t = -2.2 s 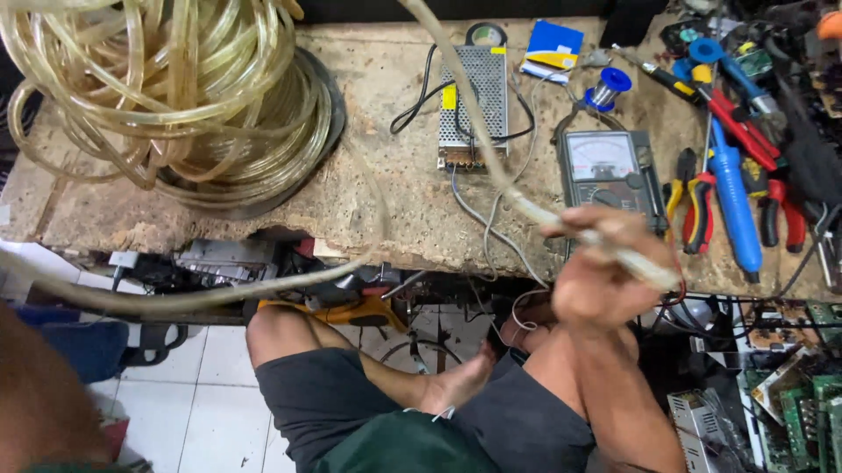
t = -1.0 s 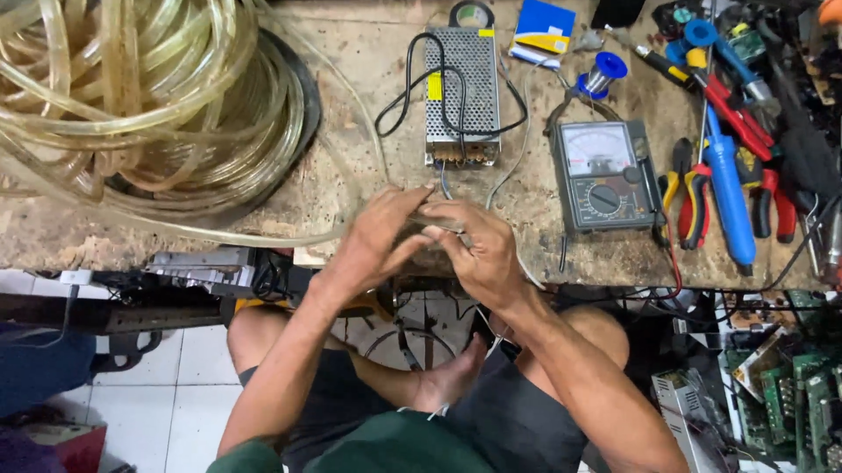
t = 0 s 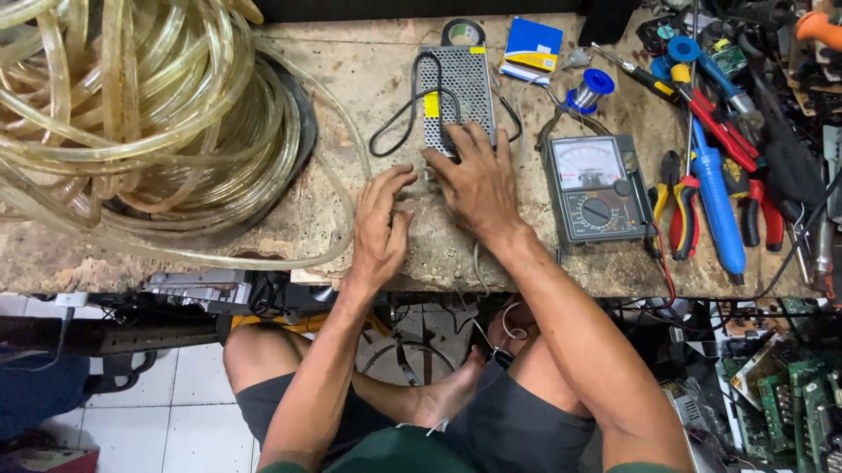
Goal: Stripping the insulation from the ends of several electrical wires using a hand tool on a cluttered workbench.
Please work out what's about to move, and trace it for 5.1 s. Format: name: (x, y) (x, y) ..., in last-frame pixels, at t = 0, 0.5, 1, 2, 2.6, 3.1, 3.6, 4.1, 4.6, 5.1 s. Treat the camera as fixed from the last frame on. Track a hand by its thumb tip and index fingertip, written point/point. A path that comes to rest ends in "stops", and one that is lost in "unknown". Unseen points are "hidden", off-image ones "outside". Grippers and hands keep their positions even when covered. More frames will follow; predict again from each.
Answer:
translucent yellowish rope light cable: (367, 164) (373, 167) (378, 173) (381, 197) (387, 207) stops
perforated metal power supply: (457, 102) (481, 97) (466, 133) stops
left hand: (407, 205)/(416, 179) (424, 213)/(432, 196) (430, 219)/(438, 204) (442, 244)/(419, 253) (441, 258)/(428, 260) (446, 265)/(450, 243) (429, 274)/(441, 270) (436, 284)/(432, 278) (430, 271)/(417, 273) (435, 276)/(420, 272)
right hand: (430, 172)/(429, 155) (470, 167)/(466, 157) (446, 229)/(444, 215) (426, 267)/(425, 263) (419, 267)/(416, 271) (447, 255)/(443, 259) (438, 274)/(436, 273) (435, 264)/(435, 295) (423, 281)/(419, 298) (426, 292)/(423, 294)

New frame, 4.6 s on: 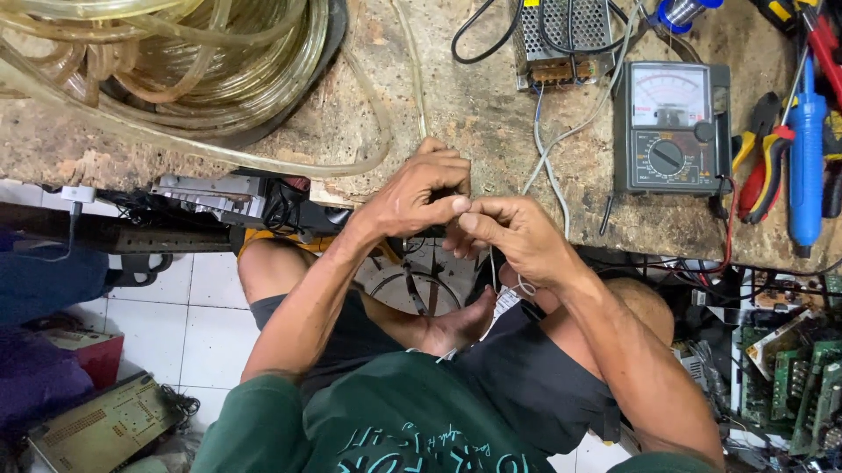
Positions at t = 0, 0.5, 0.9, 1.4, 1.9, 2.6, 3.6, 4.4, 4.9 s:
translucent yellowish rope light cable: (422, 122) (422, 122) (409, 110) (395, 107) (395, 108) (394, 108) (403, 112) (403, 132) (404, 137)
left hand: (466, 205)/(448, 206) (472, 211)/(454, 205) (462, 169)/(457, 179) (470, 146)/(442, 176) (468, 150)/(442, 175) (468, 149)/(443, 174) (478, 191)/(476, 169) (487, 191)/(489, 179) (492, 193)/(494, 181)
right hand: (460, 215)/(453, 234) (460, 228)/(456, 229) (480, 219)/(473, 225) (526, 180)/(518, 176) (521, 184)/(512, 184) (511, 195)/(488, 188) (518, 179)/(505, 184) (524, 185)/(514, 188) (524, 186)/(514, 186)

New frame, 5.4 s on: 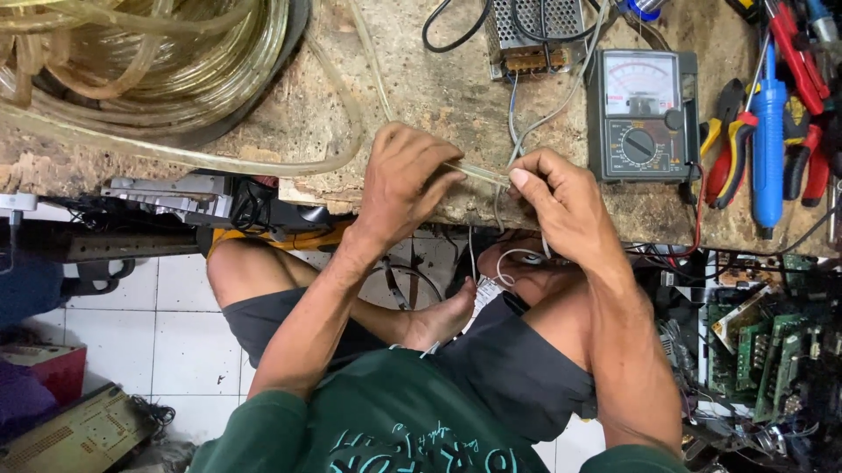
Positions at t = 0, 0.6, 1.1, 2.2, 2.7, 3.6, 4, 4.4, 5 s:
translucent yellowish rope light cable: (388, 109) (368, 118) (361, 112) (423, 95) (432, 96) (431, 94) (433, 90) (426, 87) (414, 84)
yellow and black cutting pliers: (726, 135) (726, 135) (726, 135) (726, 135) (726, 135) (726, 135) (729, 130) outside (525, 185)
left hand: (465, 175)/(461, 157) (457, 176)/(460, 164) (452, 172)/(449, 172) (485, 152)/(451, 175) (482, 163)/(450, 182) (485, 158)/(449, 179) (481, 154)/(454, 176) (485, 159)/(460, 175) (474, 143)/(459, 171)
right hand: (522, 170)/(510, 176) (520, 185)/(516, 151) (509, 170)/(507, 149) (496, 165)/(483, 167) (491, 172)/(479, 174) (544, 156)/(529, 151) (731, 152)/(761, 145) outside (507, 213)/(526, 209)

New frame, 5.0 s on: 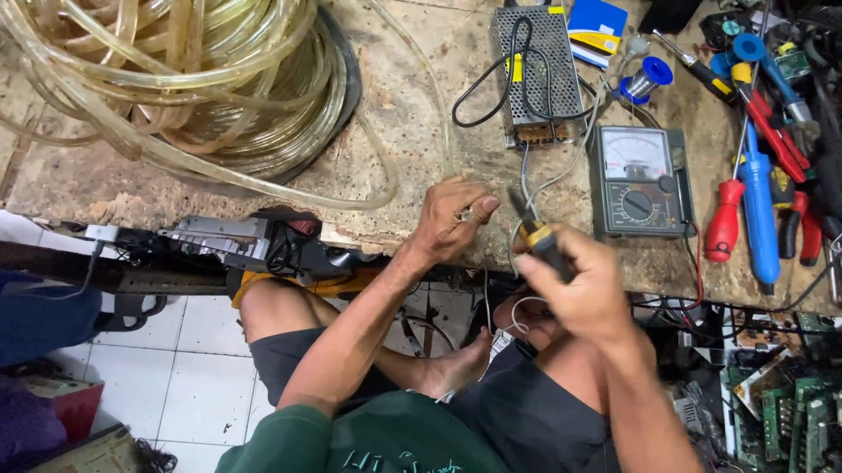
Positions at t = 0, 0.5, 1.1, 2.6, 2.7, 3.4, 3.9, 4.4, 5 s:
translucent yellowish rope light cable: (446, 151) (450, 154) (455, 165) (458, 165) (449, 159) (463, 159) (458, 162) stops
yellow and black cutting pliers: (537, 234) (516, 238) (513, 251) (478, 267) (480, 261) (477, 252) (475, 252) (476, 253) (482, 254)
left hand: (494, 198)/(480, 221) (494, 203)/(472, 228) (500, 220)/(480, 236) (434, 217)/(449, 236) (430, 207)/(448, 228) (433, 187)/(447, 229) (433, 188)/(452, 225) (431, 187)/(451, 223) (440, 193)/(460, 228)
right hand: (522, 256)/(538, 254) (508, 259)/(521, 250) (495, 272)/(509, 260) (471, 289)/(473, 305) (471, 284)/(472, 300) (459, 274)/(480, 266) (456, 271)/(478, 265) (455, 272)/(476, 269) (461, 269)/(486, 269)

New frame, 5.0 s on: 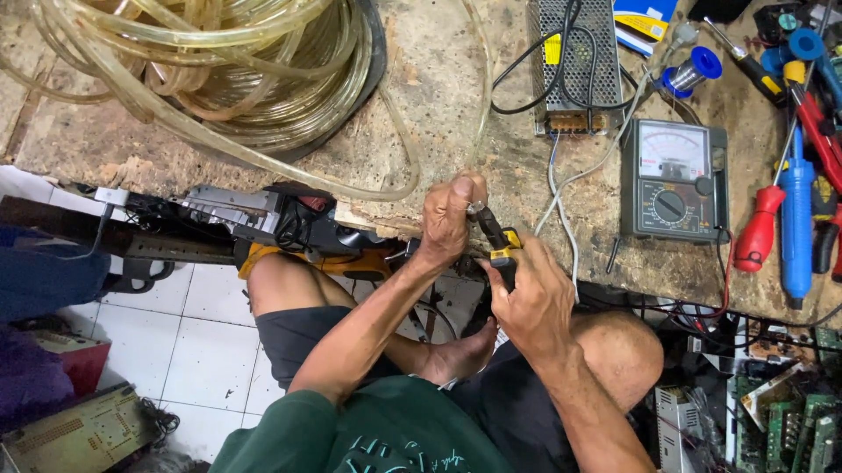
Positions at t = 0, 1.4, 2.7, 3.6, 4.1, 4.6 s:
translucent yellowish rope light cable: (476, 147) (490, 153) (536, 171) (548, 167) (502, 158) (493, 158)
yellow and black cutting pliers: (500, 246) (491, 235) (504, 236) (516, 238) (515, 258) (503, 257)
left hand: (462, 178)/(480, 216) (453, 181)/(466, 225) (457, 178)/(481, 219) (482, 185)/(506, 223) (503, 246)/(465, 235) (480, 234)/(460, 231)
right hand: (478, 260)/(504, 261) (484, 248)/(498, 257) (492, 261)/(508, 252) (509, 255)/(519, 257) (495, 264)/(511, 280) (480, 277)/(496, 292)

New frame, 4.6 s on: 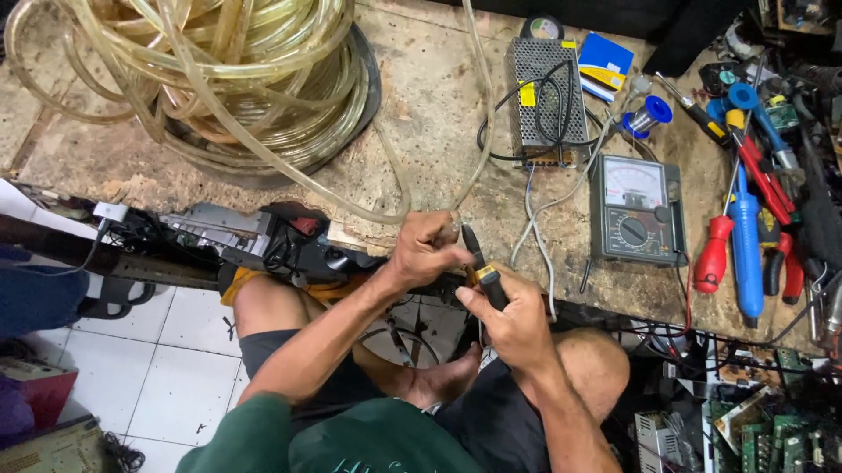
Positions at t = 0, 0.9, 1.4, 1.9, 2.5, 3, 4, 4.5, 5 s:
translucent yellowish rope light cable: (474, 181) (476, 183) (464, 187) (417, 194) (437, 173) (433, 175) (432, 176) (408, 204) (439, 213)
yellow and black cutting pliers: (483, 269) (483, 246) (486, 254) (519, 306) (504, 247) (473, 248) (470, 249) (507, 321) (621, 358)
left hand: (462, 249)/(444, 248) (453, 232)/(467, 238) (462, 250)/(455, 250) (449, 271)/(416, 275) (436, 223)/(455, 228) (440, 220)/(450, 232) (440, 225)/(447, 238) (450, 306)/(430, 294) (455, 292)/(456, 272)
right hand: (462, 287)/(477, 302) (469, 255)/(484, 258) (480, 263)/(496, 272) (552, 332)/(543, 323) (480, 269)/(499, 265) (455, 264)/(474, 265) (460, 259)/(475, 265) (517, 348)/(519, 309) (613, 380)/(641, 337)

